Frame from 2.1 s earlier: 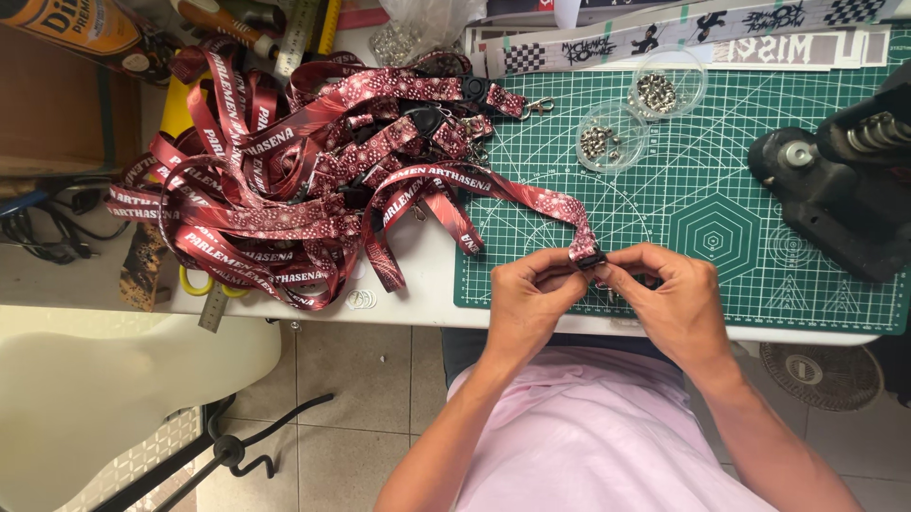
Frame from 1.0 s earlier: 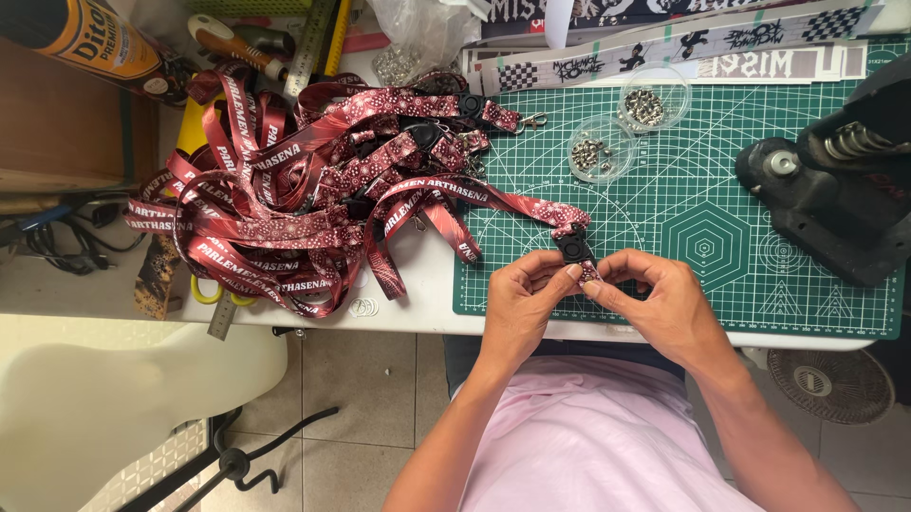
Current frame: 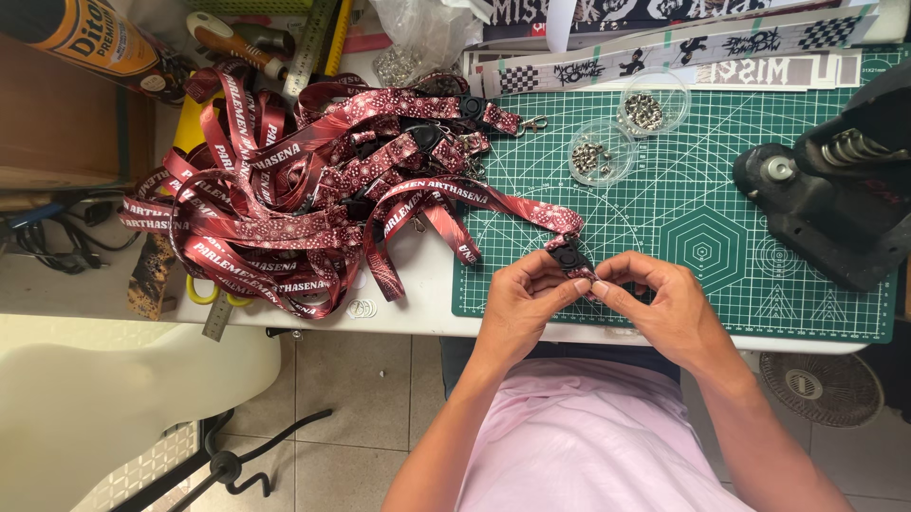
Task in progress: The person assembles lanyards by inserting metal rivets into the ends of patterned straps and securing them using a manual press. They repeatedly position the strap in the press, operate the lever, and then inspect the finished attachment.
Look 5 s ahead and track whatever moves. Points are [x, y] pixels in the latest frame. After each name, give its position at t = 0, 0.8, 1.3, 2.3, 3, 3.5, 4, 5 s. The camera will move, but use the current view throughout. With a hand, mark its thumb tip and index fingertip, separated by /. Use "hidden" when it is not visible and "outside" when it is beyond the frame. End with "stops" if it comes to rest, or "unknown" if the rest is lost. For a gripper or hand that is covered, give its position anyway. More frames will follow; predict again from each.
red patterned lanyard with black buckle: [488, 198] [480, 196] [458, 182] [465, 187] [467, 187] [471, 186] [469, 188] [503, 196]
left hand: [584, 285]/[584, 265] [539, 243]/[552, 237] [516, 251]/[532, 253] [531, 261]/[536, 255] [534, 262]/[536, 250] [525, 258]/[528, 248] [525, 269]/[540, 249] [597, 289]/[592, 275]
right hand: [595, 289]/[592, 281] [596, 225]/[593, 210] [596, 140]/[604, 143] [582, 249]/[572, 239] [557, 254]/[552, 248] [545, 252]/[542, 246] [552, 266]/[554, 240] [638, 262]/[614, 275]

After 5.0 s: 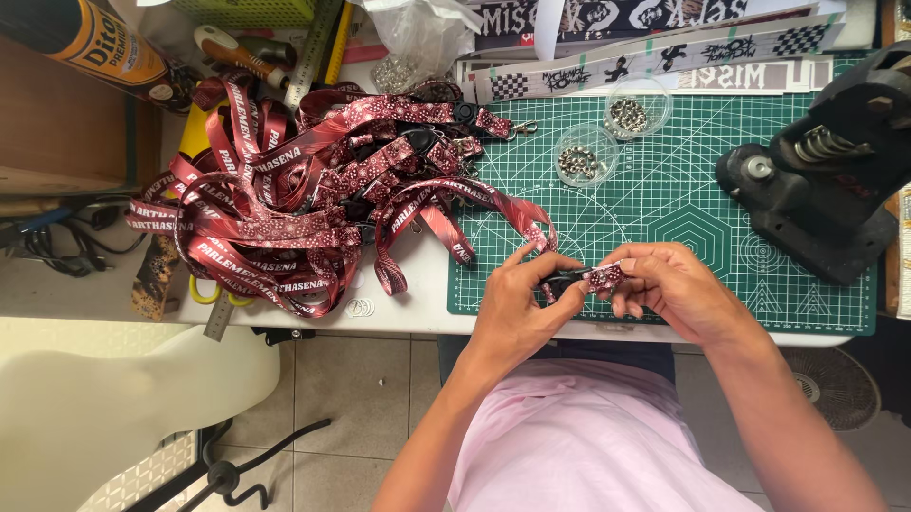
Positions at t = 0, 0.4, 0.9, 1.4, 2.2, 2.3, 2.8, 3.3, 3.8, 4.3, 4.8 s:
red patterned lanyard with black buckle: [492, 199] [494, 198] [491, 198] [496, 198] [497, 200] [497, 199] [495, 200] [489, 207] [491, 210] [490, 211] [498, 220]
right hand: [623, 261]/[601, 274] [599, 279]/[590, 278] [593, 277]/[584, 276] [593, 276]/[585, 276] [599, 276]/[593, 277] [599, 277]/[593, 278] [599, 280]/[591, 276] [618, 270]/[602, 278] [620, 265]/[603, 273] stops

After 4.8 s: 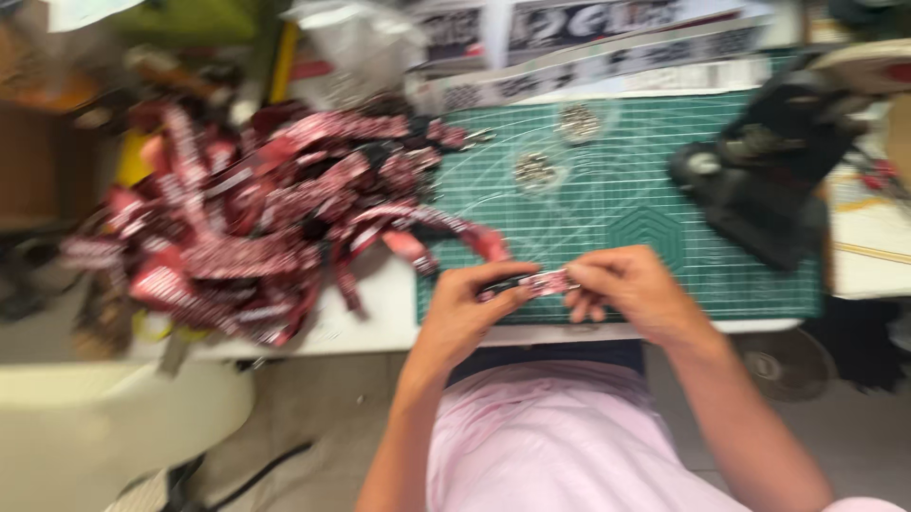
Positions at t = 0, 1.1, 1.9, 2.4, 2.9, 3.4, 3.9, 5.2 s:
red patterned lanyard with black buckle: [463, 232] [461, 224] [458, 224] [458, 224] [458, 225] [459, 223] [466, 225] [508, 207]
left hand: [533, 291]/[537, 270] [531, 293]/[539, 270] [534, 294]/[539, 272] [534, 295]/[540, 273] [534, 296]/[539, 273] [546, 290]/[552, 262] [579, 286]/[582, 262] [648, 238]/[638, 223]
right hand: [579, 269]/[564, 283] [580, 269]/[563, 279] [582, 269]/[565, 279] [582, 270]/[565, 280] [583, 270]/[566, 280] [589, 275]/[577, 270] [625, 274]/[613, 255] [750, 241]/[761, 225]

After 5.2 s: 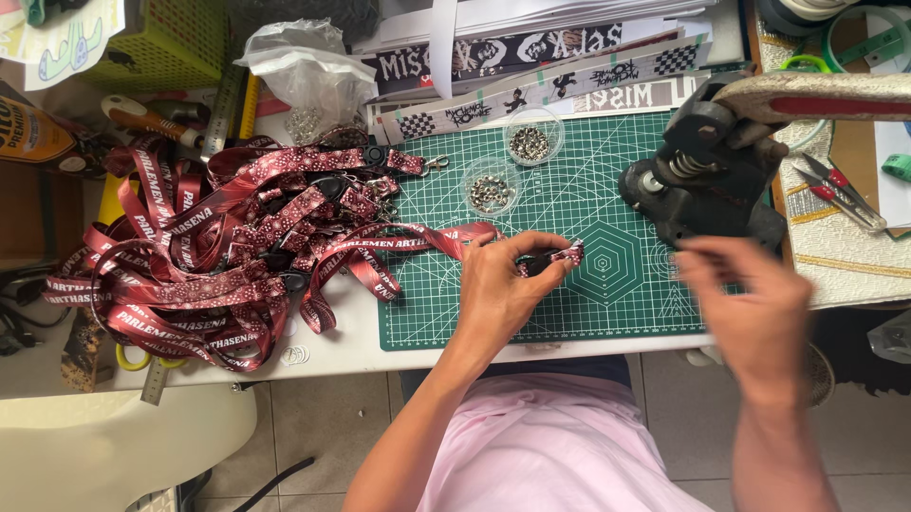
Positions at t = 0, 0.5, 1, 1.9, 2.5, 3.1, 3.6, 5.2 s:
red patterned lanyard with black buckle: [444, 239] [446, 237] [464, 231] [478, 229] [482, 221] [487, 224] [488, 223] [498, 220]
left hand: [575, 262]/[568, 248] [587, 259]/[583, 235] [627, 202]/[626, 167] [625, 184]/[620, 152] [634, 197]/[620, 165] [638, 204]/[623, 181] [624, 184]/[613, 180] [652, 186]/[634, 177]
right hand: [681, 258]/[691, 242] [692, 269]/[757, 194] [665, 275]/[737, 181] [684, 168]/[636, 153] [701, 135]/[655, 130] [671, 123]/[648, 164] [668, 143]/[666, 171] [854, 182]/[838, 186]

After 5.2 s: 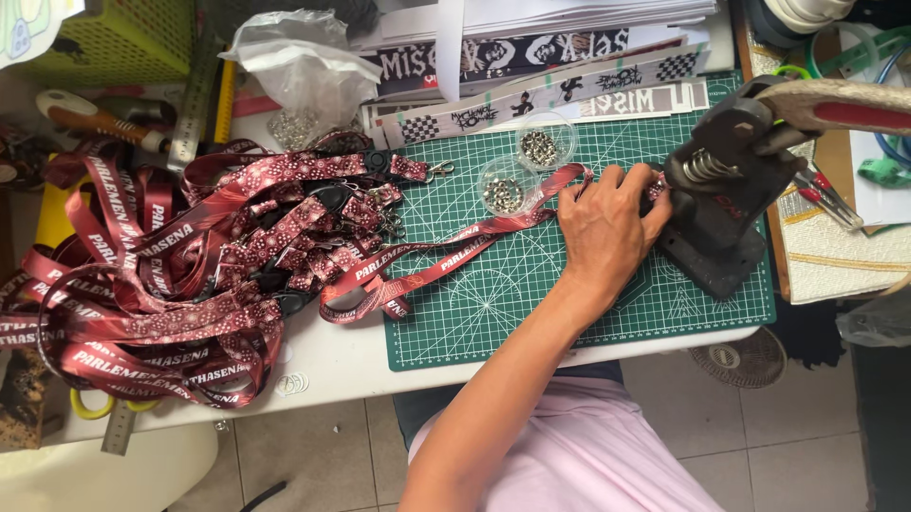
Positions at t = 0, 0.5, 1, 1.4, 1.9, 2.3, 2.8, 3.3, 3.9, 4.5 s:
red patterned lanyard with black buckle: [501, 226] [497, 223] [511, 224] [500, 224] [492, 226] [506, 204] stops
black manual lever press: [722, 185] [722, 185] [722, 185] [724, 185] [719, 189] [720, 183] [752, 167] [737, 163] [836, 115] [838, 121]
left hand: [669, 193]/[651, 183] [666, 191]/[650, 175] [669, 184]/[656, 171] [672, 179]/[659, 165] [666, 181]/[655, 166] [700, 189]/[670, 133] [847, 257]/[833, 180] outside outside outside

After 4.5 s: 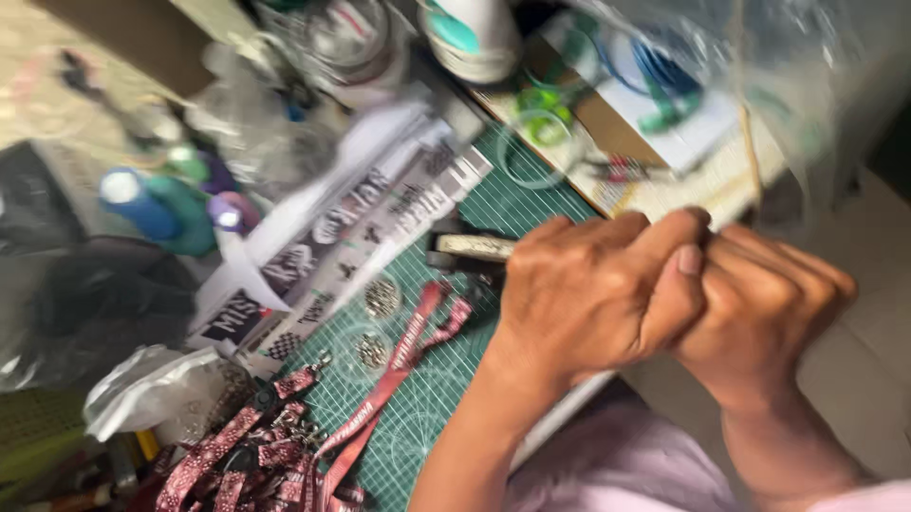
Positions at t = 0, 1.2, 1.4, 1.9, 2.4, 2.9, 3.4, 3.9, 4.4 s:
red patterned lanyard with black buckle: [406, 348] [406, 348] [406, 348] [406, 348] [400, 362] [410, 353] [385, 381] [368, 414] [358, 424]
black manual lever press: [477, 253] [514, 246] stops
left hand: [685, 249]/[685, 231] [616, 256]/[607, 215] [396, 306]/[407, 266] [487, 296]/[462, 275] [487, 287]/[465, 269] [486, 289]/[470, 271] [472, 318]/[456, 302] [464, 412]/[440, 376] [432, 460]/[417, 423]
right hand: [676, 249]/[699, 290] [618, 193]/[651, 217] [549, 137]/[597, 161] [565, 215]/[564, 204] [510, 230]/[507, 227] [524, 215]/[527, 216] [560, 293]/[554, 275] [472, 400]/[448, 368] [463, 421]/[456, 402]

